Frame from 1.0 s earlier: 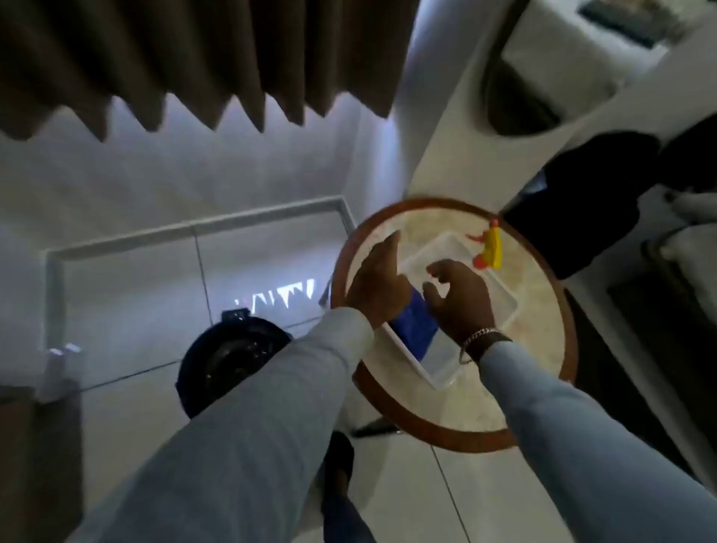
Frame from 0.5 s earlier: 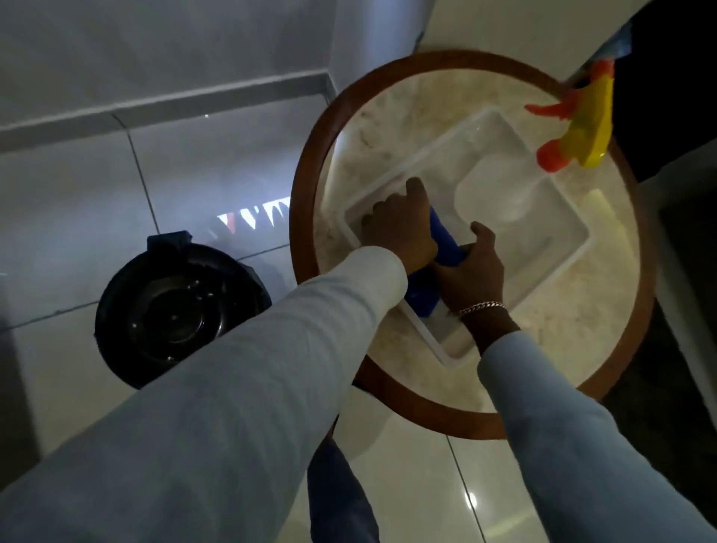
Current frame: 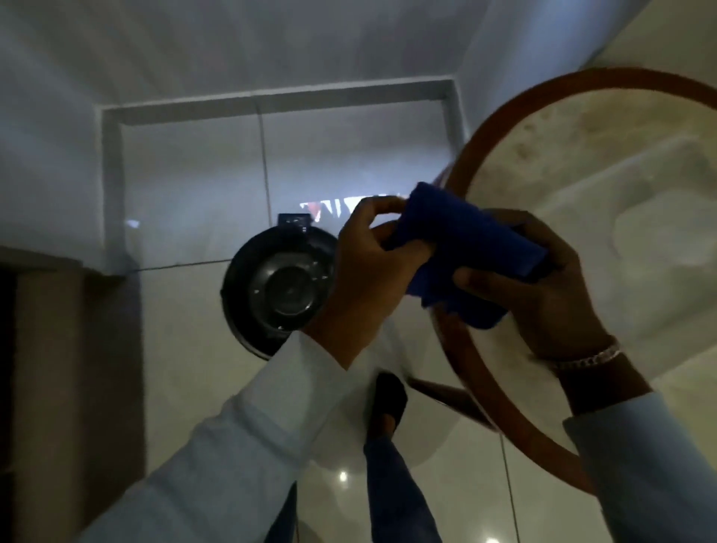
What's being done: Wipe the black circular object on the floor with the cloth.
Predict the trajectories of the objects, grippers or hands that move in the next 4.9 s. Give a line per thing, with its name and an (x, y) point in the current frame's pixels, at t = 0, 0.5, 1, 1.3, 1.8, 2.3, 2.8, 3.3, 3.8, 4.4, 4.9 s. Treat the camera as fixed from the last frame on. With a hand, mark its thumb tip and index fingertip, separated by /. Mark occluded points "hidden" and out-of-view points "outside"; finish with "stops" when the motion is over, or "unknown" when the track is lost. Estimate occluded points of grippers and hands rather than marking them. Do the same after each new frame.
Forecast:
blue cloth: (462, 253) (295, 247) (295, 268) (307, 263) (319, 306) (302, 259) (316, 312) (298, 267) (285, 270) (264, 325) (255, 299)
left hand: (431, 243)/(416, 205) (293, 334)/(257, 270) (293, 341)/(259, 267) (291, 340)/(258, 266) (289, 328)/(259, 269) (290, 341)/(258, 268) (291, 342)/(256, 268) (289, 343)/(255, 267) (287, 336)/(243, 269) (233, 313)/(203, 275) (289, 302)/(272, 276)
right hand: (458, 275)/(476, 224) (310, 253)/(299, 224) (290, 307)/(285, 267) (297, 293)/(298, 261) (284, 327)/(310, 297) (293, 283)/(294, 256) (297, 325)/(316, 304) (290, 274)/(302, 256) (278, 285)/(290, 262) (284, 269)/(284, 253) (283, 261)/(275, 235)

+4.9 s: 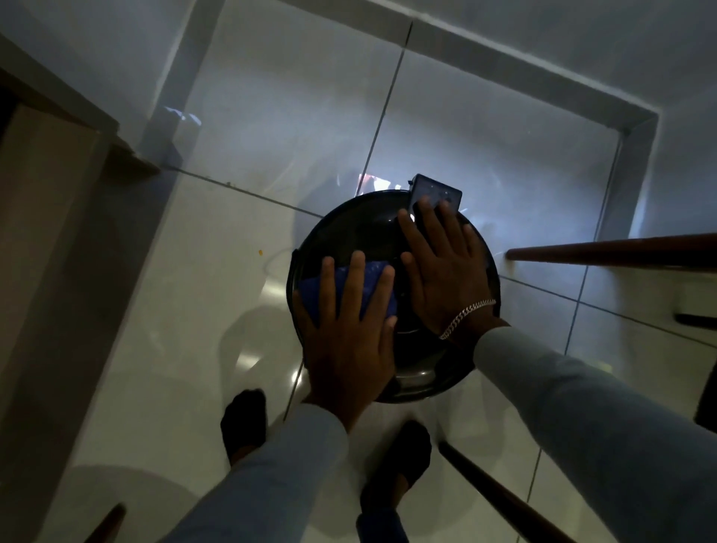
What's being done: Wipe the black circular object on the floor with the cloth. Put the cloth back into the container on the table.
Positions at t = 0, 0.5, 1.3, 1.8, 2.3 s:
blue cloth: (345, 293) (351, 314) (348, 204) (353, 283) outside
left hand: (392, 319)/(383, 272) (377, 348)/(388, 303) (388, 214)/(376, 184) (370, 297)/(353, 248) outside
right hand: (405, 255)/(408, 213) (405, 253)/(408, 211) (407, 249)/(411, 211) (407, 246)/(409, 205) outside

